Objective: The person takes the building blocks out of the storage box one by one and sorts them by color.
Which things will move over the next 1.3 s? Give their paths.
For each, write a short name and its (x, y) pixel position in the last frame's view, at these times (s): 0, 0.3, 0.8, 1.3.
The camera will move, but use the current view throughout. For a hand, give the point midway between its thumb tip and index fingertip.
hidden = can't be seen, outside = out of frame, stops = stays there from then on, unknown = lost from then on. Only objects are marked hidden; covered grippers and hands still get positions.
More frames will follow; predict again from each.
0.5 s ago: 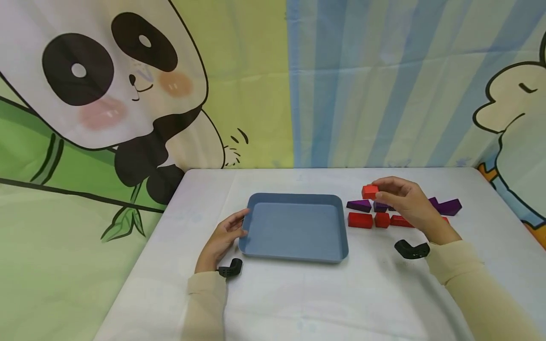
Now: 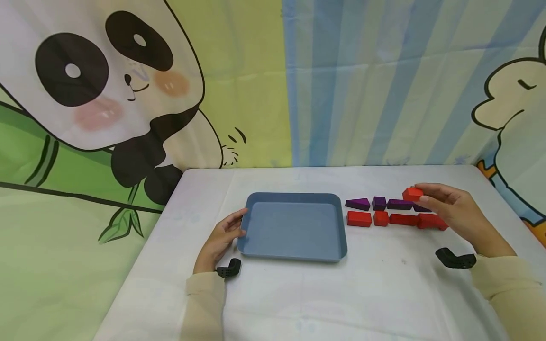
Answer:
small red block: (413, 194) (437, 202) (459, 213) (458, 223)
right hand: (415, 193) (440, 200) (468, 211) (467, 221)

